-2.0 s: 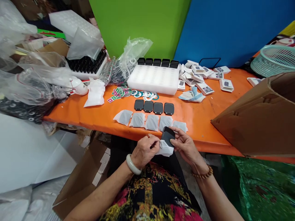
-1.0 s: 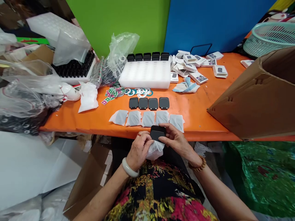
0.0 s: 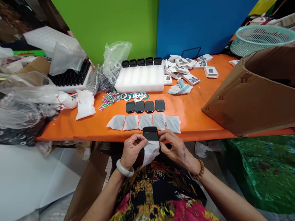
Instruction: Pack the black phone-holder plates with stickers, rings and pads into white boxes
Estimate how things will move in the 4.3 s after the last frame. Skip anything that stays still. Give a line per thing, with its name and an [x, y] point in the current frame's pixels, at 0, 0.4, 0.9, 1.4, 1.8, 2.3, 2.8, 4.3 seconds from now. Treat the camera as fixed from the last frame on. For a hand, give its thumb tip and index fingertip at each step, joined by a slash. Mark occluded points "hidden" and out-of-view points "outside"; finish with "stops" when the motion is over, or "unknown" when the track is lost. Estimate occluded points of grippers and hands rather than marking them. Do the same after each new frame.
black phone-holder plate: [151, 134] [154, 143] [153, 154] [151, 165] [152, 164] [151, 150] [154, 145] hidden
translucent white sleeve: [151, 152] [154, 159] [154, 167] [152, 176] [152, 175] [152, 161] [156, 155] [162, 148]
left hand: [148, 140]/[146, 142] [152, 151]/[148, 148] [152, 158]/[148, 160] [151, 172]/[148, 171] [148, 168]/[147, 172] [146, 154]/[145, 158] [151, 153]/[149, 153] [156, 152]/[151, 134]
right hand: [161, 142]/[161, 145] [164, 148]/[164, 150] [163, 155]/[161, 156] [161, 170]/[160, 172] [162, 169]/[161, 173] [157, 162]/[154, 151] [160, 149]/[159, 154] [161, 135]/[163, 135]

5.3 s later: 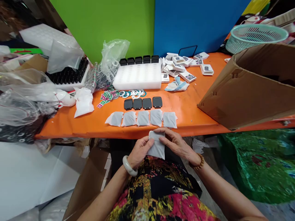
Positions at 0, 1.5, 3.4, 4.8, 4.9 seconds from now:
translucent white sleeve: [156, 145] [164, 134] hidden hidden hidden
stack of white sleeves: [84, 103] [84, 103] [79, 101] [79, 112] [79, 112]
left hand: [156, 139]/[160, 139] [168, 133]/[162, 130] [90, 110]/[76, 107] [82, 117]/[74, 112] [83, 117]/[74, 112]
right hand: [160, 137]/[154, 131] [173, 134]/[170, 123] [138, 98]/[141, 96] [84, 104]/[85, 106] [84, 104]/[84, 107]

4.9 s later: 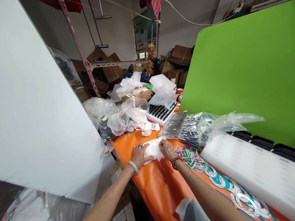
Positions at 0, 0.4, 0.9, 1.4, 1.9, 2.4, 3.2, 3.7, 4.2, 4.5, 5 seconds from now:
translucent white sleeve: hidden [151, 118] [137, 113] [136, 114] [139, 111] [141, 108] [196, 209] outside hidden hidden hidden
left hand: [152, 157]/[148, 144] [147, 157]/[144, 144] [147, 156]/[144, 144] [148, 156]/[144, 144] [147, 155]/[144, 144] [146, 154]/[142, 142] [186, 192]/[178, 181] outside unknown
right hand: [162, 145]/[160, 146] [157, 123]/[157, 126] [135, 121]/[135, 120] [137, 112]/[138, 110] [142, 106]/[143, 109] [147, 111]/[145, 108] [235, 209]/[204, 204] unknown

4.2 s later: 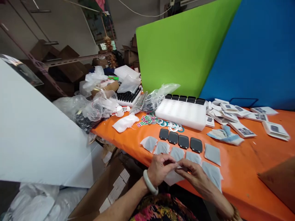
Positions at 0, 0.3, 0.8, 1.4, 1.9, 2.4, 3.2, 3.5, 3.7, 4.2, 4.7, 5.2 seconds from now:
black phone-holder plate: [196, 145] [196, 145] [196, 145] [196, 145] [196, 142] [205, 142] [209, 157] [207, 159] [205, 159] [204, 168] [198, 150] [198, 151]
translucent white sleeve: [174, 176] [174, 172] [180, 169] [183, 162] [181, 159] [183, 159] [187, 171] [190, 170] [190, 172] [192, 179] [195, 170] [197, 169]
left hand: [178, 164]/[177, 163] [174, 156]/[170, 161] [183, 150]/[176, 155] [190, 155]/[189, 158] [190, 153]/[191, 156] [192, 152]/[193, 156] [201, 164]/[200, 166] [202, 165]/[195, 163] [202, 162]/[193, 161] [202, 170]/[194, 167] [198, 153]/[190, 153] [200, 156]/[193, 156]
right hand: [175, 168]/[176, 170] [176, 158]/[179, 166] [189, 152]/[188, 161] [192, 155]/[193, 159] [197, 148]/[197, 138] [207, 140]/[214, 139] [214, 155]/[214, 151] [211, 157]/[210, 153] [208, 157]/[208, 153] [206, 165]/[201, 157] [212, 167]/[212, 168] [212, 166]/[210, 169]

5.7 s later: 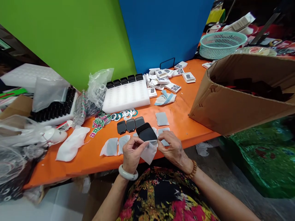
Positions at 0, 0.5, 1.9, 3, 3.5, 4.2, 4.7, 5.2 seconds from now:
black phone-holder plate: [147, 133] [146, 134] [146, 136] [145, 137] [142, 137] [145, 139] stops
translucent white sleeve: [149, 152] [149, 152] [147, 157] stops
right hand: [160, 140]/[159, 144] [158, 143]/[155, 140] [157, 144]/[158, 145] [153, 148]/[152, 147] [149, 144]/[153, 146] [155, 144]/[156, 146] [154, 140]/[155, 139] [150, 148]/[155, 149]

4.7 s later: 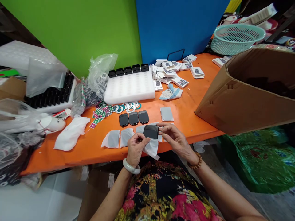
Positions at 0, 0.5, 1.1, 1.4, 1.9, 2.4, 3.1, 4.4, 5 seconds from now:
black phone-holder plate: [151, 133] [150, 133] [155, 135] [157, 135] [157, 136] [155, 135] stops
translucent white sleeve: [152, 148] [152, 150] [157, 154] [158, 150] [162, 154] [159, 152] [158, 145] [156, 145] [157, 147]
left hand: [150, 137]/[145, 141] [151, 140]/[146, 143] [155, 143]/[147, 145] [150, 138]/[151, 142] [160, 150]/[159, 147] [155, 144]/[155, 146] [152, 143]/[154, 145] [150, 143]/[151, 145] [148, 143]/[147, 144]
right hand: [163, 135]/[162, 134] [158, 142]/[162, 144] [164, 143]/[167, 144] [166, 140]/[169, 141] [163, 143]/[167, 145] [161, 137]/[162, 135] [159, 136]/[158, 135] [159, 133]/[162, 130] [160, 135]/[162, 126]

